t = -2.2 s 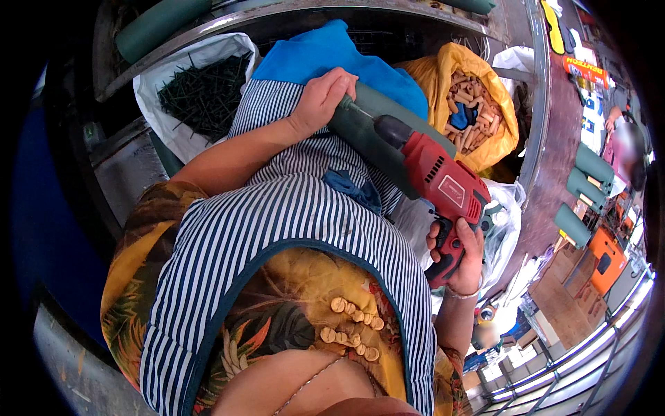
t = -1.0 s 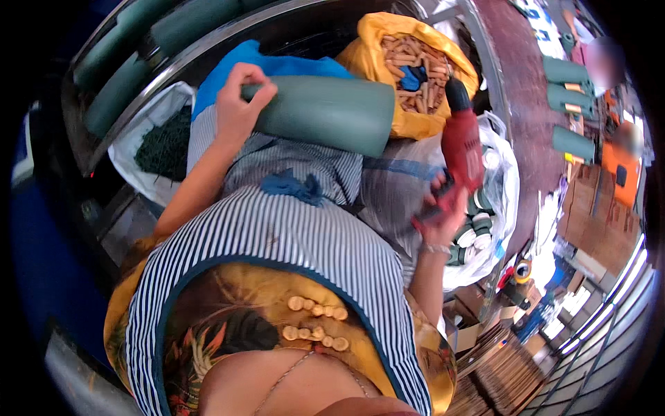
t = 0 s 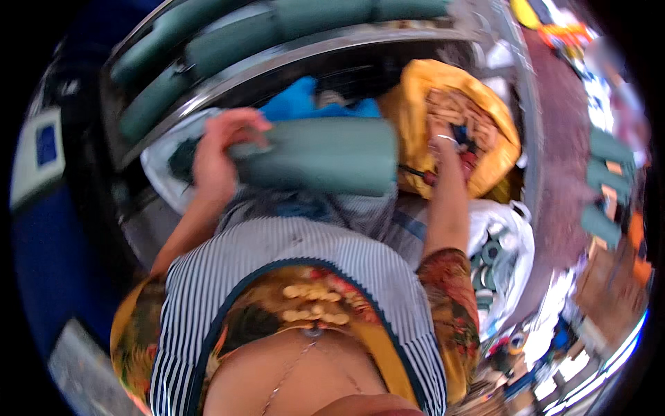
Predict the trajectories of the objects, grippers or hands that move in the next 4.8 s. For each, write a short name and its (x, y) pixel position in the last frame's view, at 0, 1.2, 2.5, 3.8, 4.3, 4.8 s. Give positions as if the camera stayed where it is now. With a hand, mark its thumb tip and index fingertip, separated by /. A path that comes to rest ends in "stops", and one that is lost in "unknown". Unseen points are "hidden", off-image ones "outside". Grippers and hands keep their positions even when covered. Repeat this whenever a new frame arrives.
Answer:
green plastic jug body: (317, 156) (331, 172) (375, 117) (359, 74) (393, 106) (339, 162)
wooden handle grip: hidden (287, 161) (320, 148) (302, 116) (321, 151) (309, 126)
green and white jug lid: hidden hidden (422, 206) (431, 155) (429, 188) hidden
left hand: (209, 119)/(258, 123) (267, 181)/(267, 149) (345, 157)/(368, 157) (335, 127)/(352, 126) (363, 179)/(371, 149) (288, 131)/(299, 110)
right hand: (430, 125)/(428, 124) (445, 189)/(463, 183) (405, 216)/(464, 199) (385, 202)/(432, 164) (431, 207)/(397, 196) (404, 362)/(406, 361)

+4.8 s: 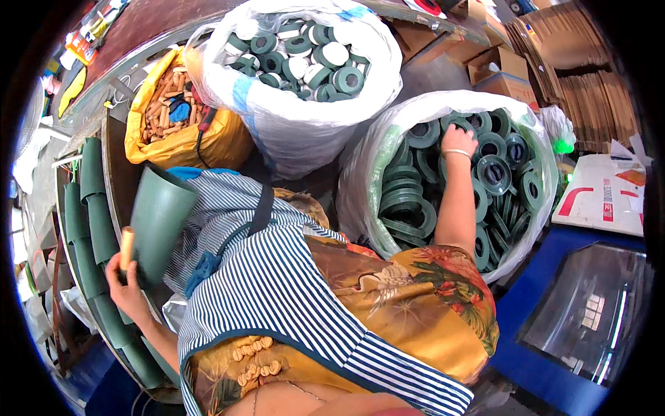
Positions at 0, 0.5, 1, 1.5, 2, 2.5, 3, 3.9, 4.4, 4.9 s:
green plastic jug body: (158, 224) (166, 218) (169, 216) (166, 211) (179, 226) (158, 212) (159, 204) (171, 117) (174, 39) outside
wooden handle grip: (127, 250) (143, 234) (137, 240) (120, 246) (120, 226) (116, 247) (153, 194) hidden hidden outside
round green jug base: hidden (435, 137) (199, 126) (100, 178) (112, 195) (97, 165) (133, 165) hidden hidden hidden
left hand: (129, 265)/(116, 257) (137, 272)/(126, 264) (121, 297)/(115, 288) (97, 311)/(95, 295) (90, 279)/(100, 273) (101, 305)/(100, 296) (123, 274)/(117, 267) (110, 160)/(98, 141) (236, 337)/(234, 337) (272, 336)/(275, 335)
right hand: (445, 132)/(446, 129) (443, 146)/(453, 127) (216, 115)/(207, 91) (113, 190)/(102, 168) (144, 228)/(114, 206) (107, 175)/(98, 165) (131, 171)/(128, 185) (151, 106)/(147, 103) outside (167, 38)/(167, 36)

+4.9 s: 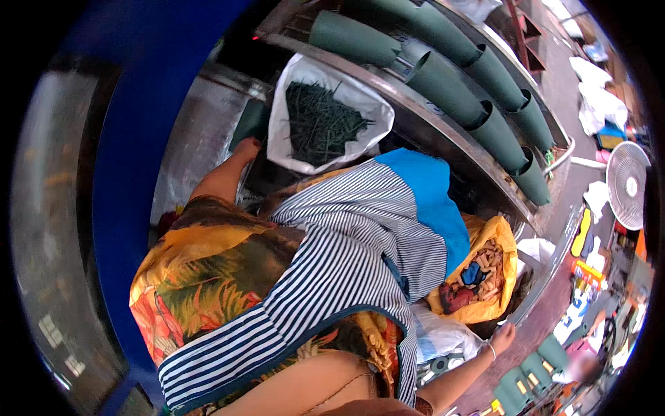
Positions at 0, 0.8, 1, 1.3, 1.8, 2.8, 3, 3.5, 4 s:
green plastic jug body: (249, 125) (251, 132) (258, 122) (234, 145) (304, 105) (345, 97) (323, 92) (283, 83) (370, 52)
green plastic jug body: (353, 40) (353, 40) (353, 40) (353, 40) (353, 40) (353, 40) (353, 40) (351, 34) (508, 122)
left hand: (258, 145)/(256, 146) (258, 143)/(262, 137) (269, 125)/(269, 121) (237, 158)/(235, 155) (243, 100)/(253, 101) (282, 84)/(308, 89) (274, 102)/(287, 102) (247, 71)/(258, 68) (345, 28)/(338, 28)
right hand: (509, 326)/(511, 323) (472, 221)/(478, 206) (456, 201)/(459, 181) (468, 223)/(473, 208) (327, 156)/(327, 131) (349, 99)/(368, 84) (357, 75)/(368, 65) (385, 32)/(389, 34) (523, 146)/(526, 143)

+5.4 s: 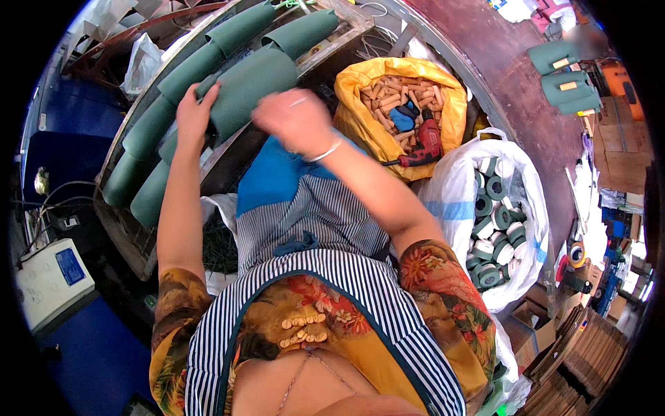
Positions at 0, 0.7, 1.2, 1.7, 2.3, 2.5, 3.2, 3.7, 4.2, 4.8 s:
red electric drill: (427, 137) (427, 137) (427, 137) (427, 137) (427, 137) (427, 137) (427, 137) (436, 137) (444, 178) (346, 237)
green plastic jug body: (249, 89) (267, 90) (285, 80) (282, 95) (296, 149) (308, 167) (305, 183) (313, 187) (309, 188) (314, 205)
blue cloth: (404, 115) (400, 121) (411, 96) (337, 53) (338, 67) (368, 85) (423, 107) (423, 113) stops
left hand: (215, 86)/(209, 85) (232, 89)/(228, 81) (258, 101)/(241, 94) (321, 160)/(312, 152) (231, 167)/(252, 163) (205, 163)/(226, 156) (256, 208)/(252, 191) (260, 206)/(256, 190) (257, 207)/(256, 190) (275, 220)/(270, 212)
right hand: (277, 118)/(277, 111) (408, 113)/(412, 112) (422, 92)/(419, 89) (351, 36)/(348, 23) (311, 93)/(295, 55) (346, 98)/(322, 69) (428, 125)/(440, 123) (439, 147)/(428, 150) (443, 195)/(445, 191) (427, 228)/(408, 220)

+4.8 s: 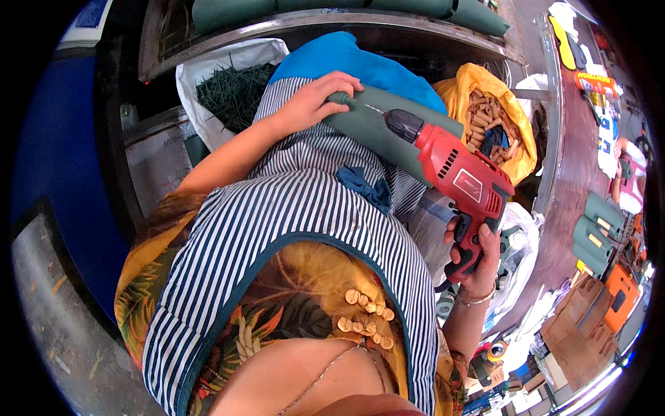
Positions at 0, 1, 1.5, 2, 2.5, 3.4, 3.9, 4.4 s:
red electric drill: (460, 175) (452, 144) (447, 134) (446, 137) (439, 144) (470, 230) (479, 224) (500, 171)
green plastic jug body: (387, 127) (395, 125) (397, 126) (401, 128) (397, 128) (414, 156) (399, 136) (392, 131)
left hand: (345, 109)/(350, 97) (351, 114)/(353, 100) (355, 119)/(351, 107) (357, 119)/(355, 109) (362, 115)/(363, 104) (370, 130)/(379, 123) (334, 101)/(347, 89) (353, 98)/(350, 94)
right hand: (487, 224)/(467, 205) (485, 206)/(458, 199) (488, 207)/(460, 201) (481, 209)/(458, 200) (472, 215)/(451, 200) (469, 275)/(450, 244) (482, 264)/(460, 245) (484, 183)/(484, 167)

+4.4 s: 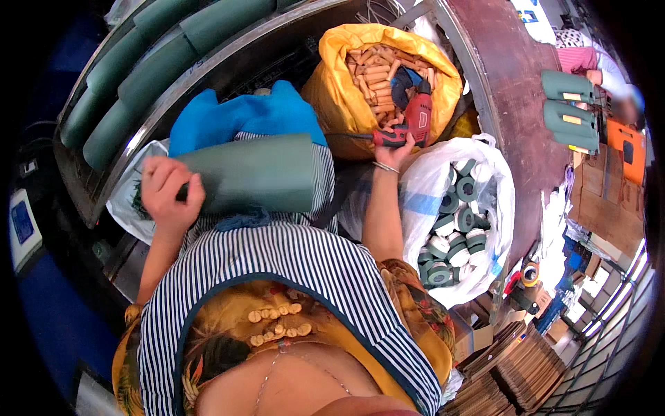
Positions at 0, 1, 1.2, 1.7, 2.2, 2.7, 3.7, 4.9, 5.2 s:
green plastic jug body: (247, 175) (244, 162) (255, 189) (268, 180) (254, 186) (269, 156) (328, 76) (290, 53) (278, 51)
wooden handle grip: hidden hidden (357, 118) (268, 214) (247, 207) (242, 144) (275, 107) (250, 95) (244, 96)
green and white jug lid: hidden hidden hidden hidden hidden hidden (405, 165) (354, 83) (343, 76)
left hand: (196, 176)/(189, 178) (164, 172)/(195, 154) (176, 148)/(205, 151) (205, 124)/(225, 124) (190, 142)/(223, 140) (229, 155)/(229, 130) (294, 107)/(316, 104) (282, 85)/(304, 88) (276, 84)/(292, 82)
right hand: (412, 133)/(405, 117) (377, 99)/(386, 93) (362, 136)/(364, 117) (289, 227)/(274, 207) (262, 216)/(249, 197) (301, 147)/(328, 125) (401, 186)/(415, 141) (383, 113)/(326, 99) (303, 125)/(372, 63)

